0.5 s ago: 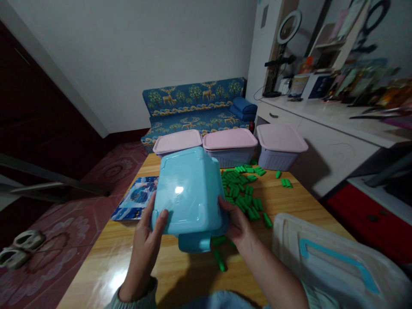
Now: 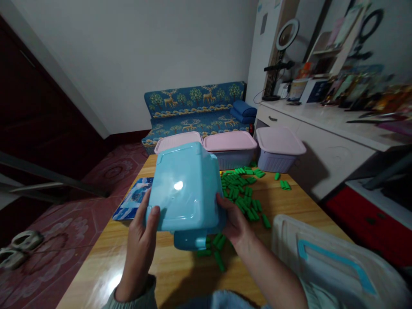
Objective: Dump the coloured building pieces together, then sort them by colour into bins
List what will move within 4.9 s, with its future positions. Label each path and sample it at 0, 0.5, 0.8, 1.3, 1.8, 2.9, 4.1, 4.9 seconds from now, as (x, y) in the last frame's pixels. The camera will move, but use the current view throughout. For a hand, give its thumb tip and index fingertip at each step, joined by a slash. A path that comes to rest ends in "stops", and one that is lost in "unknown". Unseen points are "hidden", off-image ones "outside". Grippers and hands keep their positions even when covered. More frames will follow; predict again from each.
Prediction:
blue plastic bin: (187, 193) (195, 172) (188, 166) (179, 187) (167, 190) (164, 189) (160, 188) (160, 190)
left hand: (156, 206)/(150, 188) (165, 200)/(158, 185) (173, 201)/(158, 188) (176, 218)/(170, 212) (169, 219)/(162, 213) (166, 212)/(162, 211) (164, 209)/(159, 208) (163, 213)/(161, 211)
right hand: (213, 193)/(209, 194) (213, 181)/(212, 177) (194, 191)/(192, 192) (199, 234)/(194, 229) (241, 170)/(245, 167) (252, 169)/(250, 167) (277, 187)/(270, 179) (243, 177)/(245, 171)

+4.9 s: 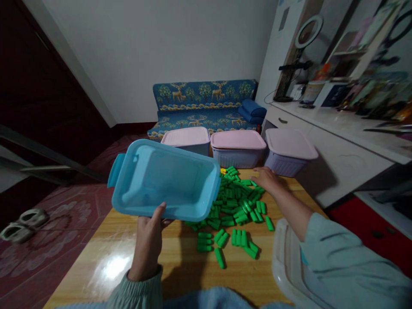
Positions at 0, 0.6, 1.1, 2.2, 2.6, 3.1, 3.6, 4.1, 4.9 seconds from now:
blue plastic bin: (166, 182) (169, 182) (166, 182) (265, 163) (290, 163) (300, 167) (317, 188) (319, 238) (319, 238)
translucent lid with blue handle: (295, 268) (295, 268) (295, 268) (295, 268) (295, 268) (363, 300) hidden (257, 241) (299, 215)
left hand: (168, 205)/(165, 203) (170, 204)/(167, 202) (166, 202)/(167, 204) (269, 219)/(272, 215) (266, 207)/(268, 201) (312, 284)/(282, 235) (264, 256)/(259, 238) (191, 192)/(195, 180) (263, 186)/(255, 176)
right hand: (248, 177)/(251, 172) (250, 184)/(248, 181) (241, 181)/(238, 176) (302, 161)/(298, 155) (324, 166)/(323, 161) (333, 169)/(334, 167) (350, 186)/(349, 185) (352, 186)/(346, 193) unknown

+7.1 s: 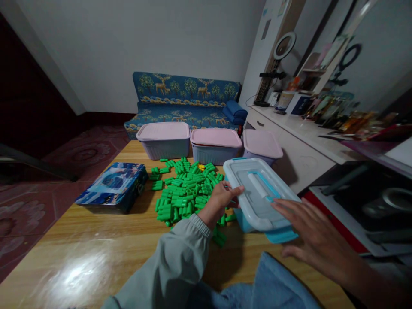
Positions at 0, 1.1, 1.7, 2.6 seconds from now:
left hand: (248, 186)/(235, 188) (246, 184)/(232, 189) (245, 184)/(234, 189) (235, 185)/(238, 191)
right hand: (283, 234)/(274, 208) (278, 228)/(273, 227) unknown

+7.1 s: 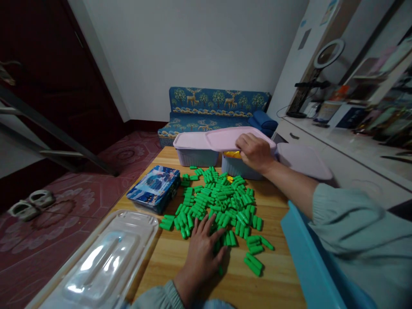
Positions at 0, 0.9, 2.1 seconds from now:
pink lid: (238, 139) (151, 188) (152, 188)
purple slotted basket: (239, 166) (239, 166) (248, 164)
right hand: (243, 148)/(237, 147) (168, 193)/(161, 193) (243, 168)/(242, 165)

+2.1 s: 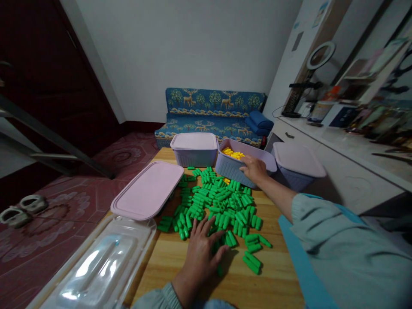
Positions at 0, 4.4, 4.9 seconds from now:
pile of yellow building pieces: (233, 154) hidden (225, 243)

